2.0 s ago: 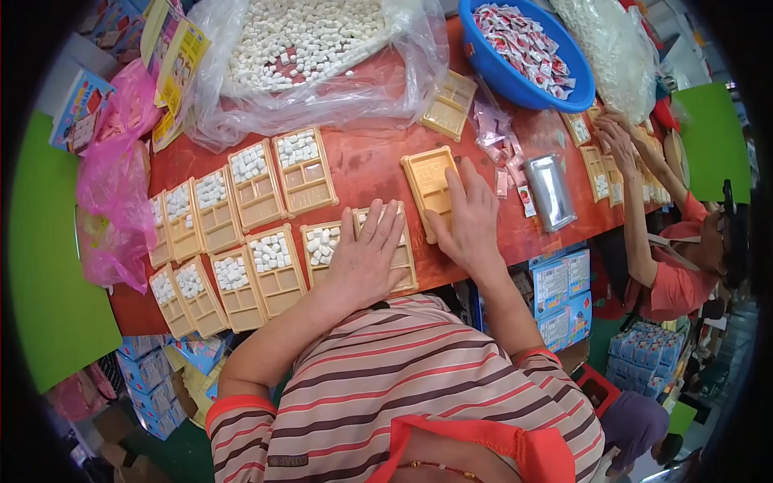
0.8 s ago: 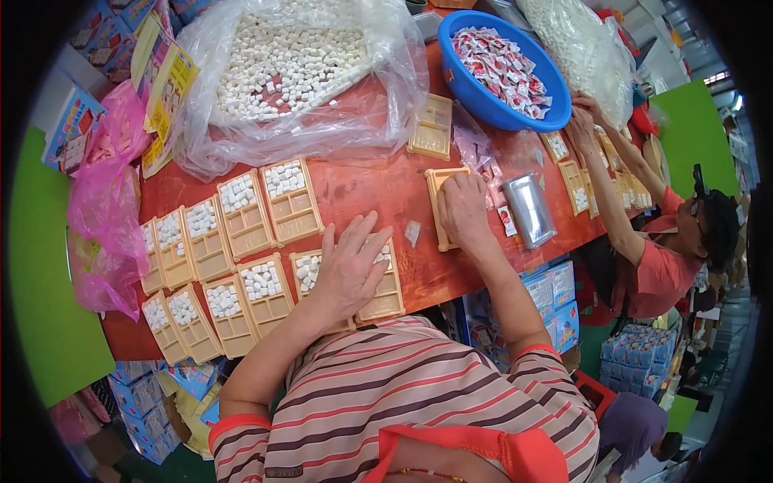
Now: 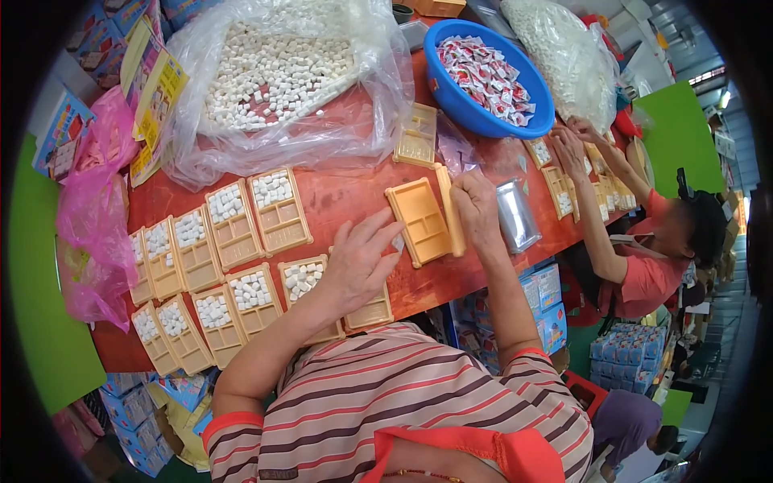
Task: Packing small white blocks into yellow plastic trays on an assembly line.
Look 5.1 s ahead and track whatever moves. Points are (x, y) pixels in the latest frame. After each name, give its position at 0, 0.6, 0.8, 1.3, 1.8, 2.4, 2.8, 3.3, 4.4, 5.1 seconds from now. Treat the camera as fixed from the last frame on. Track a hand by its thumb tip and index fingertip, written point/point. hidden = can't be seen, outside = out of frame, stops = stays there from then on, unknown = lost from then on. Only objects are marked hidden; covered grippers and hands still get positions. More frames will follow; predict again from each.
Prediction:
yellow plastic compartment tray: (449, 210) (443, 203) (447, 199) (439, 230) (438, 240) (439, 243) (434, 236) (444, 244) (431, 246) (432, 250)
yellow plastic compartment tray: (449, 210) (442, 203) (448, 199) (453, 231) (459, 243) (457, 245) (449, 237) (466, 249) (442, 231) (440, 224)
yellow plastic compartment tray: (451, 210) (443, 203) (447, 199) (441, 233) (440, 241) (442, 244) (468, 240) (447, 245) (434, 246) (435, 250)
left hand: (391, 257)/(396, 224) (396, 218)/(399, 203) (404, 217)/(403, 202) (428, 213)/(429, 216) (425, 215)/(427, 222) (428, 221)/(425, 224) (411, 214)/(409, 220) (440, 232)/(437, 233) (422, 227)/(424, 236) (417, 231)/(420, 239)
right hand: (456, 189)/(460, 194) (420, 203)/(434, 191) (431, 194)/(432, 177) (441, 213)/(443, 204) (435, 222)/(437, 211) (440, 225)/(446, 213) (473, 226)/(476, 214) (450, 229)/(460, 217) (439, 231)/(439, 220) (439, 236)/(441, 237)

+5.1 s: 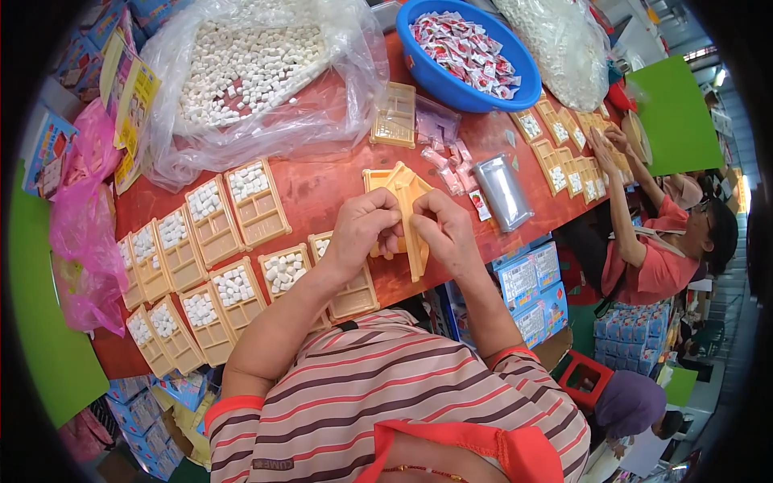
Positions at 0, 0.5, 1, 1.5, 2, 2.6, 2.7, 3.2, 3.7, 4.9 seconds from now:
yellow plastic compartment tray: (412, 232) (413, 243) (413, 242) (412, 240) (409, 227) (407, 229) (411, 233) (402, 223) (398, 216) (415, 232)
yellow plastic compartment tray: (401, 203) (366, 201) stops
yellow plastic compartment tray: (415, 232) (415, 243) (417, 242) (416, 240) (413, 227) (410, 229) (415, 233) (426, 231) (438, 231) (425, 232)
left hand: (394, 213)/(399, 222) (394, 220)/(399, 227) (404, 219)/(406, 226) (402, 216)/(404, 227) (396, 214)/(393, 214) (396, 216)/(395, 216) (404, 221)/(403, 222) (383, 207)/(382, 210) (378, 197)/(382, 207) (417, 255)/(416, 209)
right hand: (419, 218)/(421, 218) (418, 229)/(421, 229) (420, 225)/(424, 226) (416, 224)/(423, 225) (424, 221)/(428, 223) (426, 217)/(431, 218) (422, 219)/(425, 218) (440, 218)/(440, 219) (449, 212)/(453, 211) (451, 236)/(442, 222)

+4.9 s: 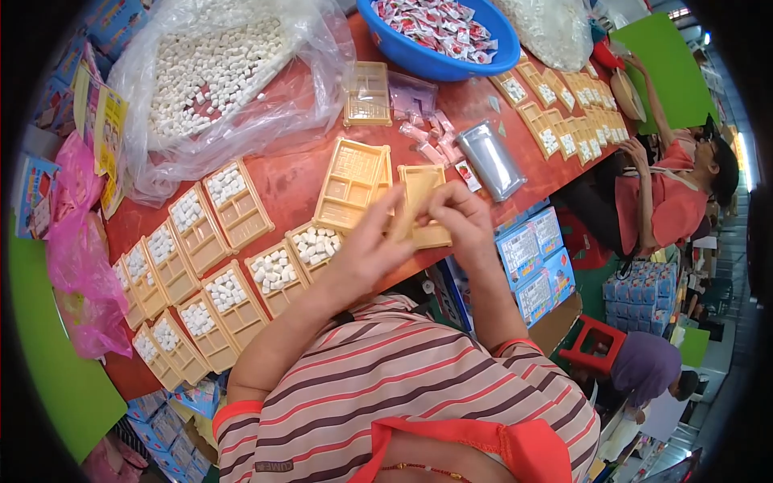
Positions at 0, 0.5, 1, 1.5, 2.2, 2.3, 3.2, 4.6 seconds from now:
yellow plastic compartment tray: (397, 214) (354, 209) (252, 188) (189, 165) (228, 117) (223, 117) (255, 203) (283, 227)
left hand: (402, 238)/(397, 189) (345, 229)/(340, 186) (246, 200)/(239, 166) (179, 175)/(175, 151) (216, 120)/(209, 96) (213, 121)/(206, 96) (245, 219)/(234, 171) (275, 249)/(257, 202)
right hand: (437, 214)/(426, 200) (408, 197)/(407, 161) (271, 136)/(260, 104) (213, 107)/(209, 84) (208, 100)/(204, 97) (210, 96)/(205, 93) (245, 197)/(224, 168) (280, 239)/(272, 229)

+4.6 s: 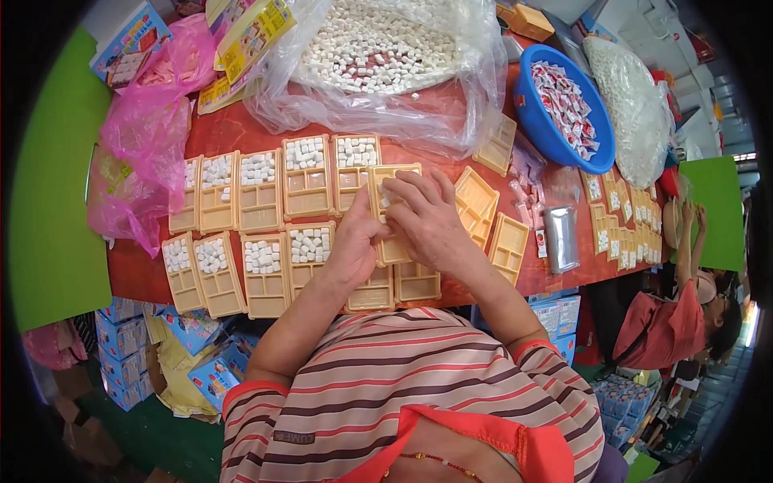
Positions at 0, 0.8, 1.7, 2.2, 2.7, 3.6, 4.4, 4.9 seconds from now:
yellow plastic compartment tray: (399, 215) (401, 218) (402, 241) (383, 230) (344, 187) (366, 169) (345, 186) (335, 198)
left hand: (385, 230)/(381, 182) (386, 236)/(386, 186) (391, 236)/(394, 200) (370, 209)/(374, 185) (328, 172)/(331, 144) (352, 152)/(353, 123) (328, 179)/(331, 141) (318, 177)/(318, 151)
right hand: (398, 224)/(398, 212) (397, 228)/(395, 216) (421, 212)/(416, 191) (411, 170)/(403, 152) (380, 80)/(379, 78) (367, 141)/(358, 126) (352, 139)/(346, 123) (341, 154)/(334, 143)

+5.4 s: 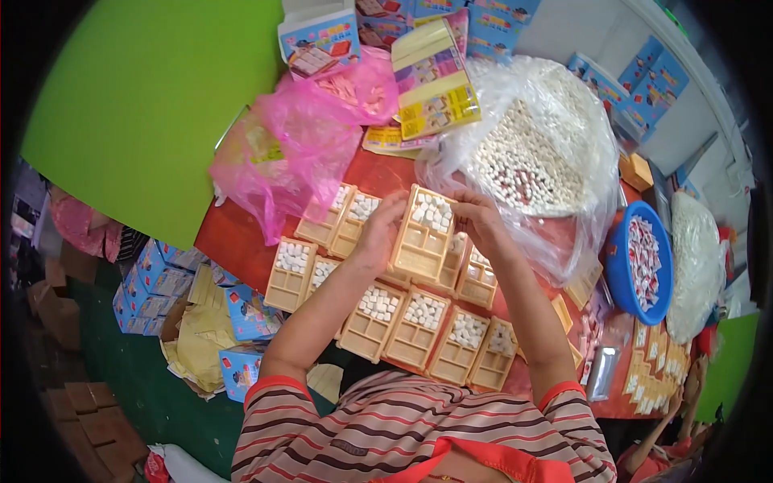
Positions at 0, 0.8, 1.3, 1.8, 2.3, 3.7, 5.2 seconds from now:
yellow plastic compartment tray: (424, 235) (378, 162) (378, 157) (367, 165) (369, 158) stops
yellow plastic compartment tray: (557, 314) (557, 314) (557, 314) (557, 314) (557, 314) (572, 336) (546, 276)
left hand: (405, 204)/(414, 193) (348, 158)/(344, 147) (383, 167)/(377, 142) (398, 175)/(388, 143) (392, 166)/(379, 137) (491, 222)/(493, 221) (506, 277)/(518, 252)
right hand: (451, 204)/(442, 197) (403, 144)/(402, 139) (410, 148)/(409, 137) (444, 191)/(441, 176) (521, 249)/(518, 241) (551, 345)/(557, 331) (541, 256)/(541, 250)

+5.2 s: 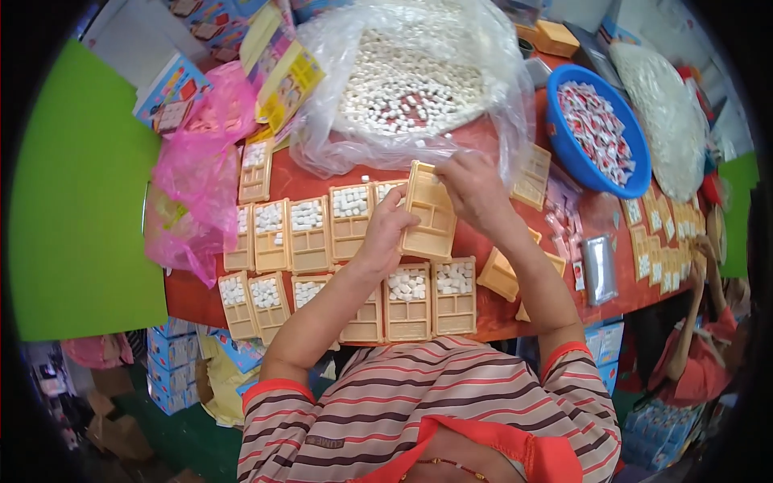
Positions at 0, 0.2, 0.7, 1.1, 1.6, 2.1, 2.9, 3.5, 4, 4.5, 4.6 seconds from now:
yellow plastic compartment tray: (429, 211) (370, 221) (300, 246) (307, 221) (342, 185) (352, 124) (384, 113) (373, 128) (377, 128) stops
left hand: (417, 219)/(423, 185) (362, 235)/(365, 201) (299, 261)/(297, 232) (317, 234)/(318, 205) (346, 195)/(355, 171) (346, 135)/(352, 120) (380, 120)/(382, 108) (370, 134)/(373, 122) (377, 137)/(378, 123) stops
right hand: (447, 180)/(443, 173) (390, 173)/(384, 166) (368, 176)/(361, 170) (341, 170)/(335, 164) (361, 146)/(356, 146) (373, 100)/(373, 79) (388, 98)/(375, 87) (407, 99)/(407, 97) (378, 105)/(377, 103) (404, 96)/(399, 91) (403, 105)/(399, 98)

